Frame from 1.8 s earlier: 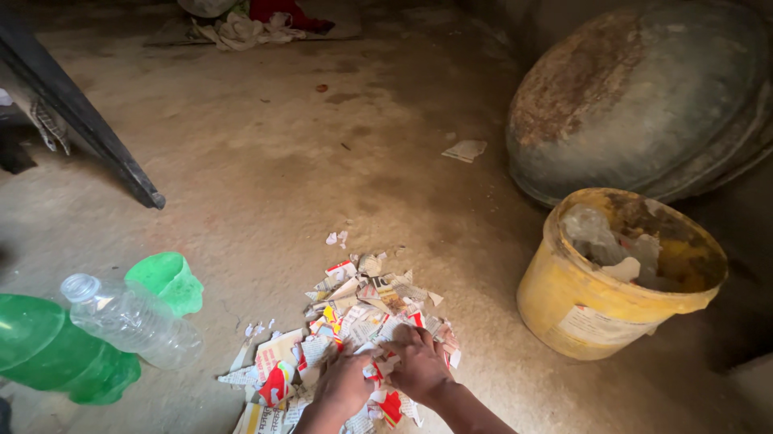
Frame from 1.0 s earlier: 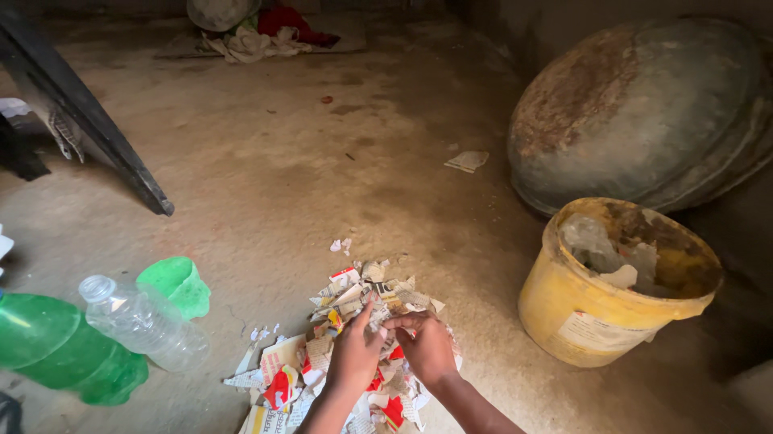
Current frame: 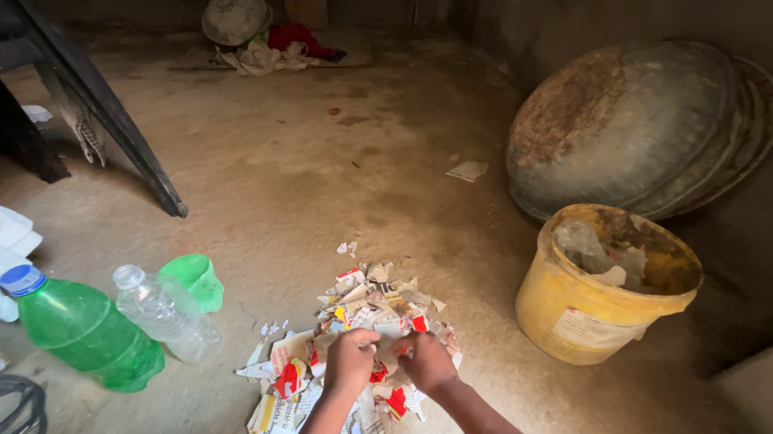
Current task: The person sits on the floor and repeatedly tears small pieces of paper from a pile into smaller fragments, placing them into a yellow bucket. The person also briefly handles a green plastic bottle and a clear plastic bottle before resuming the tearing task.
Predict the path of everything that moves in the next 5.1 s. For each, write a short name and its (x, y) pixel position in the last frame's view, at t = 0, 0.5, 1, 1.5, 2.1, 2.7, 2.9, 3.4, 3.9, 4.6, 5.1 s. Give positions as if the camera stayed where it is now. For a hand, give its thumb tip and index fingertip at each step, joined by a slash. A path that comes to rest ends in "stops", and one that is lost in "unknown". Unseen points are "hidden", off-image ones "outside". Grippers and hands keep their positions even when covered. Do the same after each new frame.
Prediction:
small whitish paper scrap: hidden hidden (388, 335) (403, 304) (441, 285) (525, 267) (552, 255) (599, 245) (620, 220) hidden hidden
left hand: (369, 346)/(376, 337) (367, 367)/(370, 355) (385, 330)/(382, 315) (397, 305)/(393, 289) (437, 276)/(432, 252) (517, 258)/(518, 252) (546, 246)/(548, 239) (590, 247)/(589, 241) (602, 239)/(601, 213) (590, 271)/(593, 239) (572, 286)/(581, 258)
right hand: (403, 358)/(393, 351) (400, 378)/(385, 361) (395, 347)/(392, 341) (404, 327)/(406, 321) (443, 299)/(443, 276) (540, 265)/(531, 262) (567, 259)/(563, 255) (618, 247)/(611, 240) (648, 222)/(636, 214) (628, 260)/(611, 248) (625, 264)/(617, 245)

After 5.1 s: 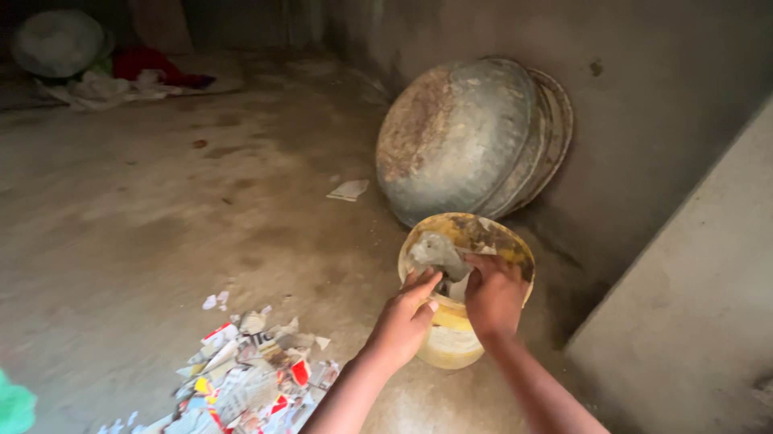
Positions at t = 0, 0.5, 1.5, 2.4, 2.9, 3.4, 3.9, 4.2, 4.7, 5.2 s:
red and white paper scrap: hidden hidden hidden hidden hidden hidden (289, 380) (265, 364) (255, 350) (261, 336)
left hand: (433, 306)/(438, 275) (333, 348)/(332, 322) (269, 390)/(274, 366) (269, 400)/(276, 374) (272, 403)/(281, 379) (274, 403)/(283, 377) (273, 399)/(278, 373) (272, 377)/(272, 369) (250, 355)/(254, 344) (260, 340)/(266, 346)
right hand: (477, 274)/(469, 257) (372, 318)/(358, 304) (301, 380)/(294, 373) (313, 386)/(307, 379) (305, 394)/(295, 393) (309, 385)/(301, 368) (288, 372)/(292, 363) (265, 355)/(264, 357) (262, 348)/(263, 349) (269, 331)/(267, 329)

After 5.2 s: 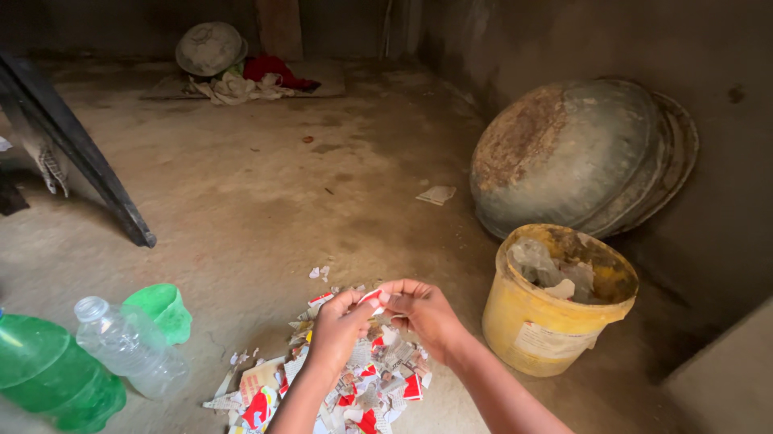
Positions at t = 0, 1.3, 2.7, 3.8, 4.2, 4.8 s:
red and white paper scrap: (374, 299) (439, 260) hidden hidden hidden hidden
left hand: (374, 302)/(377, 309) (423, 276)/(419, 248) (542, 321)/(541, 267) (375, 355)/(379, 344) (370, 378)/(373, 365) (373, 371)/(375, 352)
right hand: (383, 296)/(379, 294) (454, 265)/(448, 254) (560, 290)/(560, 272) (406, 371)/(395, 366) (399, 393)/(383, 391) (392, 377)/(388, 377)

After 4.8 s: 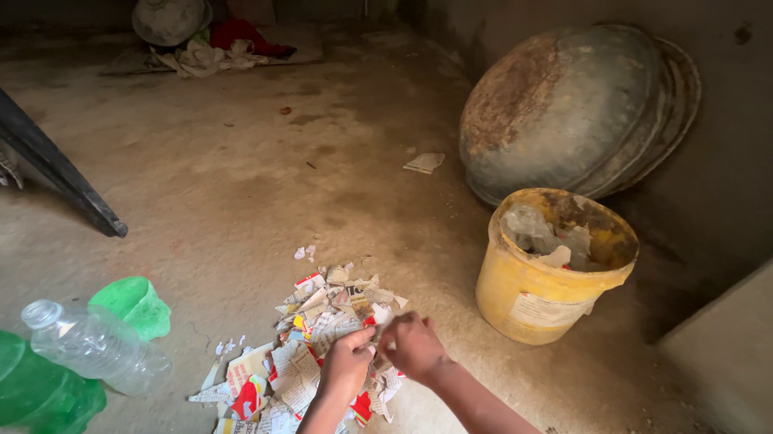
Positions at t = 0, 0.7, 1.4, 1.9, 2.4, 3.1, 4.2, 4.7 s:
jagged white newspaper scrap: hidden (366, 330) (362, 309) (361, 301) (365, 291) (378, 287) (374, 267) (395, 258)
left hand: (372, 349)/(373, 329) (369, 345)/(370, 340) (364, 318)/(364, 317) (359, 302)/(360, 297) (366, 285)/(364, 293) (377, 275)/(383, 288) (360, 251)/(360, 242) (386, 247)/(387, 244)
right hand: (392, 355)/(387, 355) (384, 326)/(376, 319) (375, 310)/(377, 292) (371, 305)/(371, 300) (375, 293)/(375, 291) (388, 283)/(387, 283) (397, 263)/(394, 256) (405, 263)/(400, 258)

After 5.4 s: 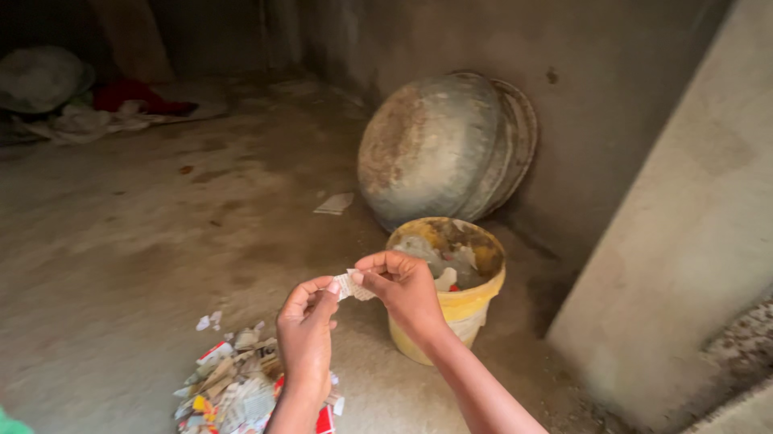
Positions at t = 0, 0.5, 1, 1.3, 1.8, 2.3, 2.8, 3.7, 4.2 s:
jagged white newspaper scrap: (351, 286) (404, 259) hidden hidden hidden hidden hidden hidden hidden
left hand: (333, 289)/(335, 286) (388, 267)/(389, 264) (404, 279)/(409, 259) (398, 286)/(408, 262) (407, 332)/(413, 280) (324, 361)/(319, 327) (263, 422)/(267, 403) outside/(260, 418) outside/(262, 416)
right hand: (358, 276)/(359, 270) (419, 254)/(414, 248) (440, 274)/(436, 262) (437, 275)/(429, 264) (425, 284)/(425, 264) (355, 354)/(353, 307) (277, 432)/(268, 412) (287, 411)/(284, 413) outside

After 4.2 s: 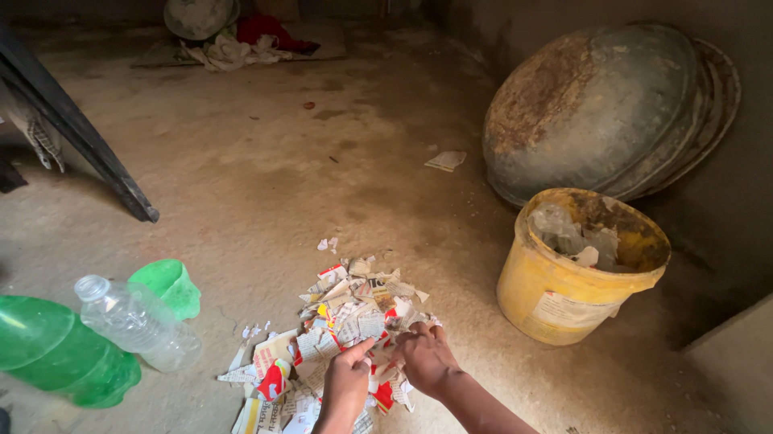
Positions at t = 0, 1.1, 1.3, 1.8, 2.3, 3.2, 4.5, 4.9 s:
narrow white newspaper strip: hidden (375, 311) (375, 308) (374, 289) (416, 263) (559, 207) hidden (555, 237)
left hand: (365, 361)/(371, 342) (371, 322)/(372, 317) (372, 319)/(369, 315) (370, 299)/(365, 293) (404, 267)/(401, 261) (556, 239)/(550, 209) (554, 252)/(551, 224) (516, 289)/(522, 242)
right hand: (406, 370)/(391, 365) (376, 317)/(375, 311) (376, 312)/(376, 312) (385, 292)/(381, 293) (442, 264)/(440, 264) (581, 213)/(576, 205) (575, 243)/(573, 230) (540, 267)/(570, 236)

